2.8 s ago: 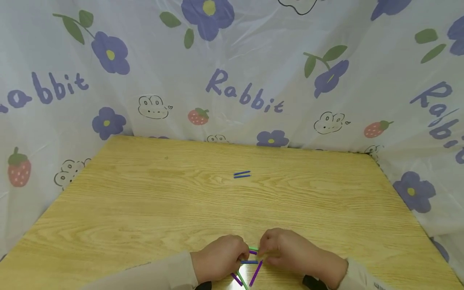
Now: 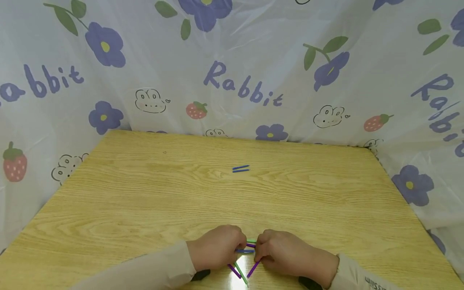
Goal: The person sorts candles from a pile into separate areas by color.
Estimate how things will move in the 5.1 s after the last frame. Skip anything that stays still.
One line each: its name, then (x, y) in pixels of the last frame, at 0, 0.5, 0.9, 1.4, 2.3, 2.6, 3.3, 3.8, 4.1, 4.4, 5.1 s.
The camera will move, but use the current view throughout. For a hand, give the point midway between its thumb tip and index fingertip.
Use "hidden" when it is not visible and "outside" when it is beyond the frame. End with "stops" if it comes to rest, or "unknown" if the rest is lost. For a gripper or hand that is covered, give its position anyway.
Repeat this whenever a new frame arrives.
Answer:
blue candle: (244, 251) (241, 236) (236, 221) (232, 208) (233, 188) (234, 183) (236, 174) (240, 172) (241, 171) stops
left hand: (230, 254) (226, 236) (222, 222) (220, 210) (222, 192) (223, 186) (227, 177) (230, 174) (232, 173) stops

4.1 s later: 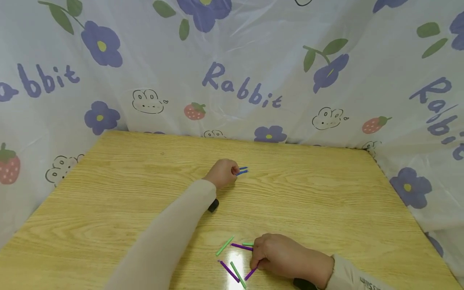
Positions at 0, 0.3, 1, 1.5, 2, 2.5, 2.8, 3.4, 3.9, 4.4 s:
left hand: (231, 175) (232, 174) (232, 173) (231, 172) (230, 173) (230, 171) (232, 168) (220, 172) (218, 182) (218, 198)

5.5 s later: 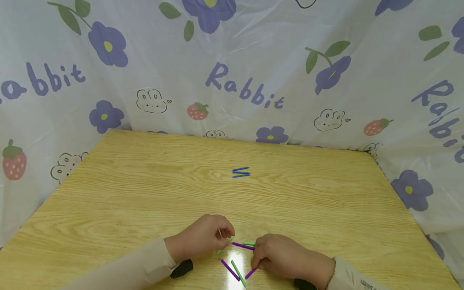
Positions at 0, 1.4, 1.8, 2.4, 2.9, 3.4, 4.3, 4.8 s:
purple candle: (253, 271) (253, 271) (253, 271) (253, 271) (253, 269) (253, 268) (254, 232) (247, 211)
left hand: (225, 237) (225, 265) (223, 266) stops
right hand: (249, 265) (249, 265) (249, 265) (249, 265) (248, 264) (250, 263) (251, 230) (244, 210)

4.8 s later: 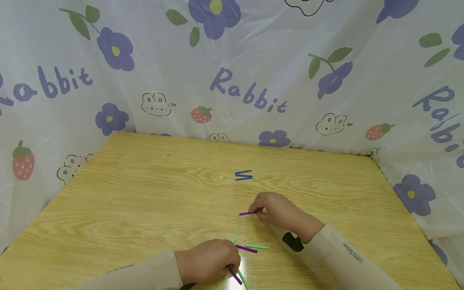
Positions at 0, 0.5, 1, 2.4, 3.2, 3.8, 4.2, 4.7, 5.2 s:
purple candle: (249, 213) (239, 199) (227, 193) (198, 194) (192, 202) stops
right hand: (247, 212) (237, 199) (225, 192) (197, 191) (189, 198) (188, 199) (188, 199) (188, 199) (191, 197)

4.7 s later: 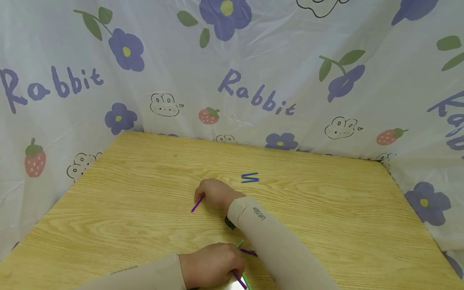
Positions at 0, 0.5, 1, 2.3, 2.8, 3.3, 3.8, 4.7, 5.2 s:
right hand: (194, 200) (197, 198) (206, 191) (231, 205) (235, 219) (242, 232) (246, 241) (249, 253) (248, 253)

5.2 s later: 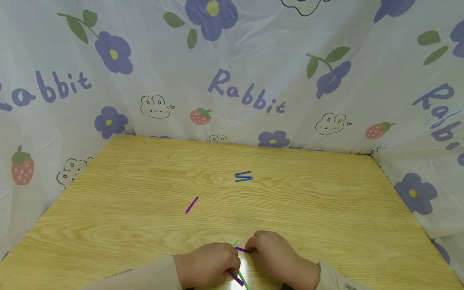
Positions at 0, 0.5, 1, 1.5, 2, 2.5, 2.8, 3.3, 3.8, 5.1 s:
purple candle: (234, 276) (233, 276) (228, 255) (219, 233) (207, 213) (196, 201) (190, 198) (186, 197) (187, 199) (189, 202)
purple candle: (246, 251) (246, 251) (246, 251) (246, 251) (246, 251) (246, 251) (246, 251) (246, 251) (246, 250) (240, 230)
left hand: (225, 272) (223, 271) (219, 253) (209, 232) (197, 214) (187, 204) (182, 201) (178, 201) stops
right hand: (243, 251) (242, 252) (242, 251) (242, 251) (242, 251) (242, 251) (242, 251) (242, 251) (242, 251) (236, 230)

